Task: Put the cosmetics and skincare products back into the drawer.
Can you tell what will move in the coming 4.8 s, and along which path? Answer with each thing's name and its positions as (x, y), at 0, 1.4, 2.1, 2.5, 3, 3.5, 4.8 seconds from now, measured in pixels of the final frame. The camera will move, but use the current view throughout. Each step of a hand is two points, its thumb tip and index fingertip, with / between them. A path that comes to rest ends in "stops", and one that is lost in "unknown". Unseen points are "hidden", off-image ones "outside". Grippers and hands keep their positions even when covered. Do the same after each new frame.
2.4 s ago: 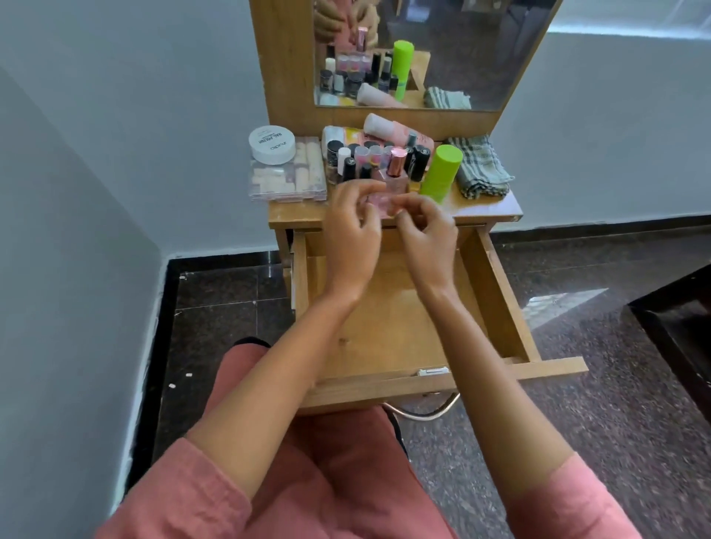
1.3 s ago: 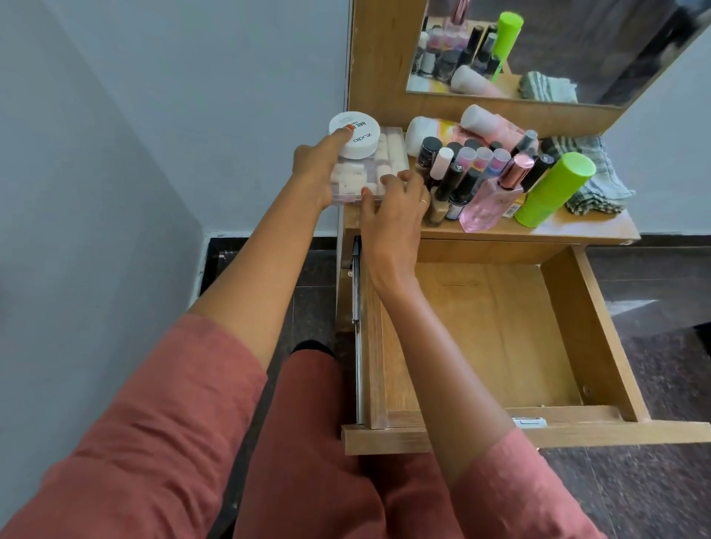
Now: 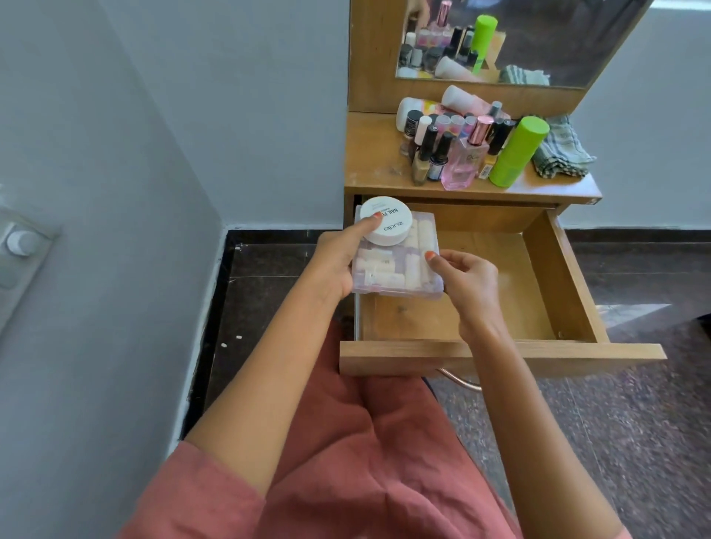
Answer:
clear plastic box of false nails: (398, 258) (420, 261) (423, 262) (420, 258) stops
round white jar: (386, 220) (404, 240) (405, 244) (396, 241) (396, 238) (391, 233) (394, 230)
left hand: (388, 223)/(381, 231) (399, 242)/(380, 229) (398, 247)/(380, 223) (414, 277)/(400, 232) (398, 272)/(399, 230) (405, 280)/(393, 223) (467, 163)/(461, 129)
right hand: (429, 249)/(432, 252) (438, 260)/(442, 265) (433, 262)/(436, 267) (431, 266)/(429, 265) (433, 262)/(431, 255) (432, 265)/(433, 254) (518, 166)/(550, 147)

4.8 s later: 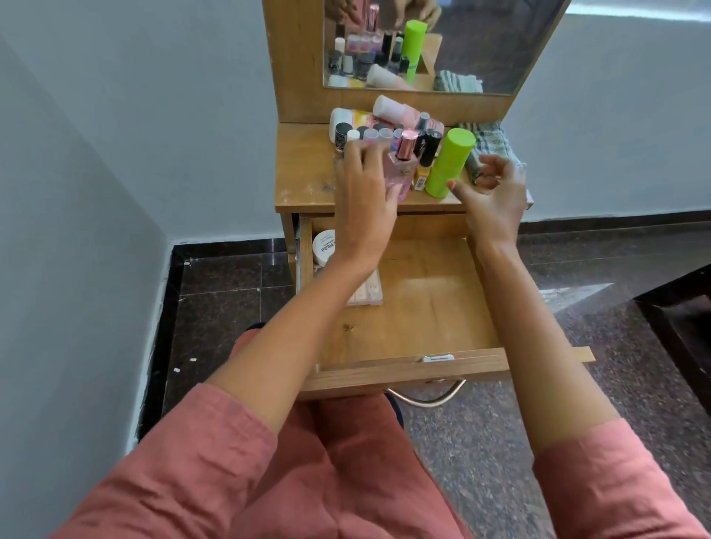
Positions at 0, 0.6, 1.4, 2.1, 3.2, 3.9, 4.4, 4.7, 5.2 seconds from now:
pink perfume bottle: (401, 167) (406, 165) (440, 253) (457, 232) (458, 226) (459, 220) stops
lime green bottle: (449, 163) (450, 164) (479, 248) (477, 229) (476, 229) (479, 223) stops
beige nail polish with black cap: (354, 172) (354, 172) (354, 172) (354, 172) (354, 172) (354, 172) (358, 174) (358, 173) (369, 190)
dark nail polish with white label: (370, 174) (370, 174) (370, 174) (370, 174) (370, 174) (370, 174) (372, 177) (372, 177) (388, 186)
left hand: (395, 179)/(386, 145) (408, 167)/(391, 147) (442, 255)/(436, 244) (454, 240)/(449, 232) (439, 243)/(435, 223) (361, 151)/(356, 123) (369, 144)/(367, 133) (369, 144)/(367, 133) (378, 162)/(378, 149)
right hand: (447, 179)/(477, 159) (437, 166)/(461, 145) (471, 256)/(489, 224) (475, 237)/(496, 215) (473, 243)/(495, 219) (381, 159)/(380, 130) (379, 154)/(372, 138) (378, 159)/(376, 134) (390, 165)/(391, 148)

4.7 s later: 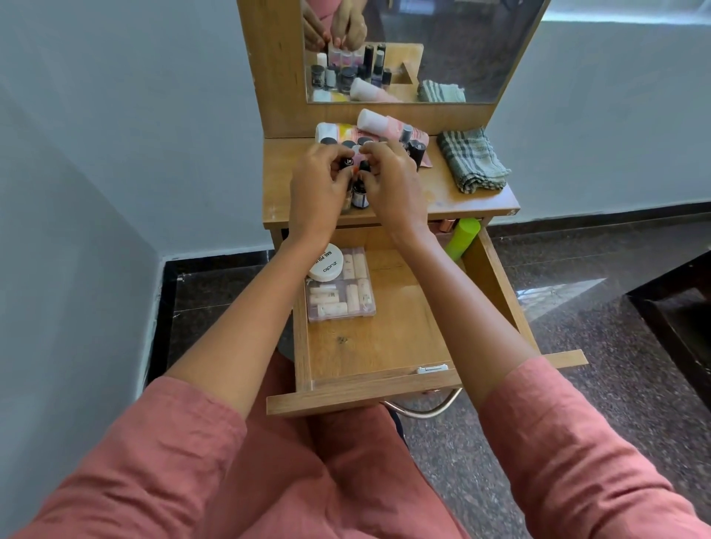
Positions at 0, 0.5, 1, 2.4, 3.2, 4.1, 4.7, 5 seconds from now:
beige nail polish with black cap: (345, 187) (357, 203) (404, 247) stops
dark nail polish with white label: (360, 190) (376, 199) (424, 245) stops
green nail polish: (394, 175) (394, 175) (394, 175) hidden (410, 188) (387, 251) stops
orange nail polish: (410, 175) (410, 175) (410, 175) (410, 175) (426, 183) (397, 253) stops
left hand: (354, 159)/(352, 148) (365, 176)/(364, 163) (410, 238)/(406, 227) (407, 167)/(407, 150) (417, 152)/(425, 139) (392, 242)/(392, 230) stops
right hand: (364, 172)/(361, 148) (377, 178)/(377, 161) (437, 233)/(433, 221) (433, 165)/(436, 147) (436, 162)/(428, 143) (408, 238)/(401, 226) (405, 243)/(397, 229) (411, 237)/(402, 225)

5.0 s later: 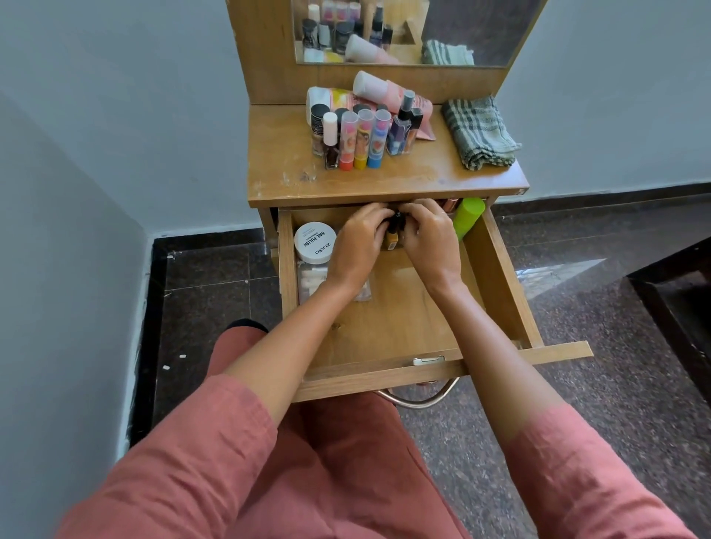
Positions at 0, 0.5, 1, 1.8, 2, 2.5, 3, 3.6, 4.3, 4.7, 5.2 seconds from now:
lip balm with yellow base: (363, 139) (364, 135) hidden hidden hidden hidden hidden hidden hidden (460, 236) (460, 236)
blue lip balm: (379, 139) (378, 140) (385, 152) (470, 238) (471, 237) (472, 235) (472, 233) hidden hidden (471, 238) (471, 238)
pink lip balm with red base: (348, 140) (348, 140) (348, 140) (348, 140) (348, 140) (348, 140) (348, 140) (348, 140) (370, 159) (434, 215) (446, 235)
dark nail polish with white cap: (331, 140) (331, 140) (331, 140) (331, 140) (331, 140) (331, 140) (331, 140) (341, 149) (354, 159) (415, 213) (432, 229)
left hand: (383, 221)/(391, 210) (370, 106)/(369, 82) (383, 110)/(385, 99) (455, 226)/(454, 216) (459, 228)/(459, 220) (468, 229)/(468, 219) (469, 229)/(468, 216) (339, 114)/(339, 93) (358, 143)/(360, 132) (418, 196)/(420, 186) (434, 225)/(436, 216)
right hand: (410, 218)/(401, 205) (389, 120)/(384, 90) (396, 127)/(389, 116) (487, 229)/(478, 216) (484, 235)/(476, 226) (487, 231)/(485, 211) (484, 239)/(486, 207) (368, 128)/(363, 96) (379, 141)/(371, 124) (449, 198)/(438, 184) (457, 229)/(450, 222)

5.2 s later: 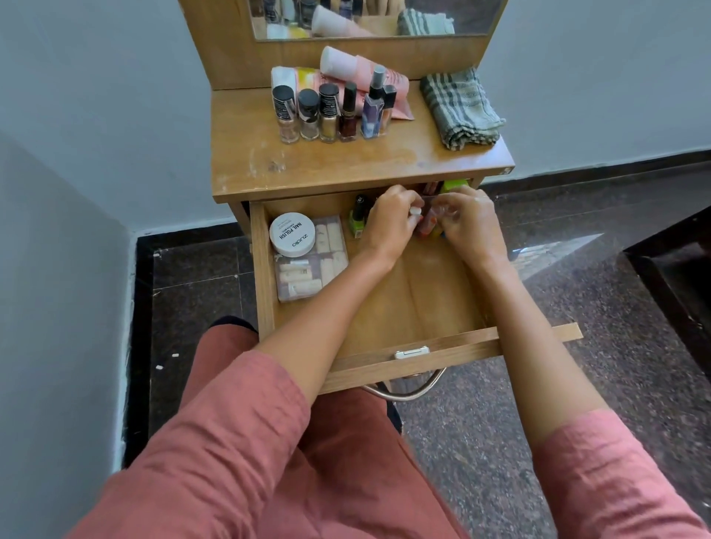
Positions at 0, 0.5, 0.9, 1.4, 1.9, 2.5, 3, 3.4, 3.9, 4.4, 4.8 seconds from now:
small purple spray bottle: (375, 100) (375, 100) (375, 100) (375, 100) (372, 106) (416, 150) (461, 230) (464, 233) (472, 229) (446, 231) (446, 231)
peach nail polish with black cap: (387, 110) (387, 110) (387, 110) (388, 110) (389, 109) (434, 147) (466, 222) (465, 228) (470, 224) (467, 225) hidden
left hand: (416, 211)/(418, 202) (425, 216)/(427, 206) (427, 213)/(427, 204) (399, 127)/(401, 119) (369, 74)/(378, 48) (427, 116)/(429, 106) (461, 206)/(463, 198) (460, 218)/(458, 212) (462, 218)/(459, 211) (454, 205)/(454, 193) (368, 121)/(370, 101)
right hand: (440, 214)/(433, 207) (442, 212)/(433, 210) (446, 210)/(435, 198) (423, 143)/(413, 128) (403, 101)/(388, 78) (443, 138)/(433, 114) (486, 216)/(470, 199) (473, 226)/(460, 210) (478, 225)/(468, 214) (486, 208)/(474, 202) (388, 139)/(385, 120)

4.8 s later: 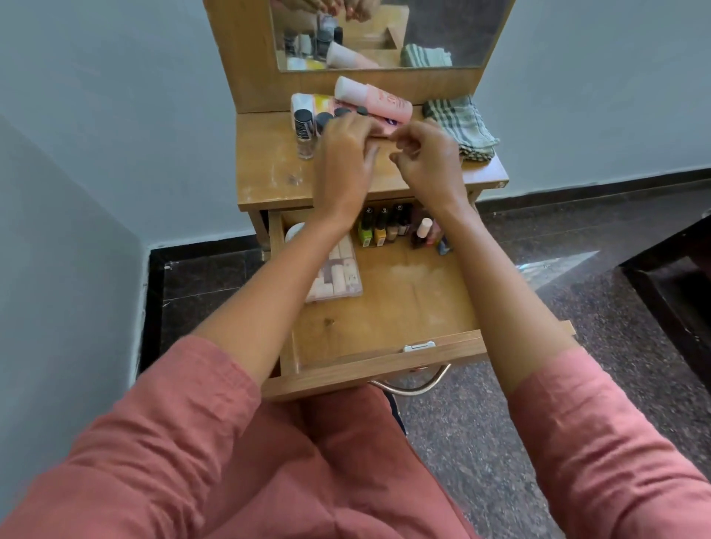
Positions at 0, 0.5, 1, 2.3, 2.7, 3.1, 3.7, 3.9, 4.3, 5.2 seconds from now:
gold glitter nail polish: (343, 132) (345, 131) (371, 143) (398, 239) (399, 237) (390, 240) (390, 240) (390, 240) (390, 240) hidden
maroon nail polish: (359, 133) (358, 135) (385, 149) (411, 240) (410, 238) (405, 239) (405, 239) (405, 239) (405, 239) hidden
rose glitter nail polish: (304, 133) (304, 133) (304, 133) (304, 133) (304, 133) (304, 133) (305, 131) (312, 140) (345, 175) (368, 240)
silver glitter nail polish: (323, 124) (323, 124) (323, 124) (323, 124) (323, 124) (323, 124) (322, 137) (329, 139) (364, 164) (381, 241)
left hand: (378, 139)/(380, 123) (337, 108)/(344, 103) (376, 120)/(381, 114) (399, 236)/(399, 225) (398, 236)/(398, 221) (346, 150)/(353, 134) (304, 121)/(305, 108) (312, 124)/(312, 113) (348, 161)/(348, 142) (368, 241)/(369, 216)
right hand: (395, 156)/(392, 139) (364, 126)/(355, 111) (399, 131)/(387, 117) (424, 225)/(409, 219) (421, 225)/(410, 212) (372, 156)/(367, 142) (328, 137)/(327, 126) (333, 137)/(330, 127) (366, 158)/(363, 133) (387, 236)/(380, 222)

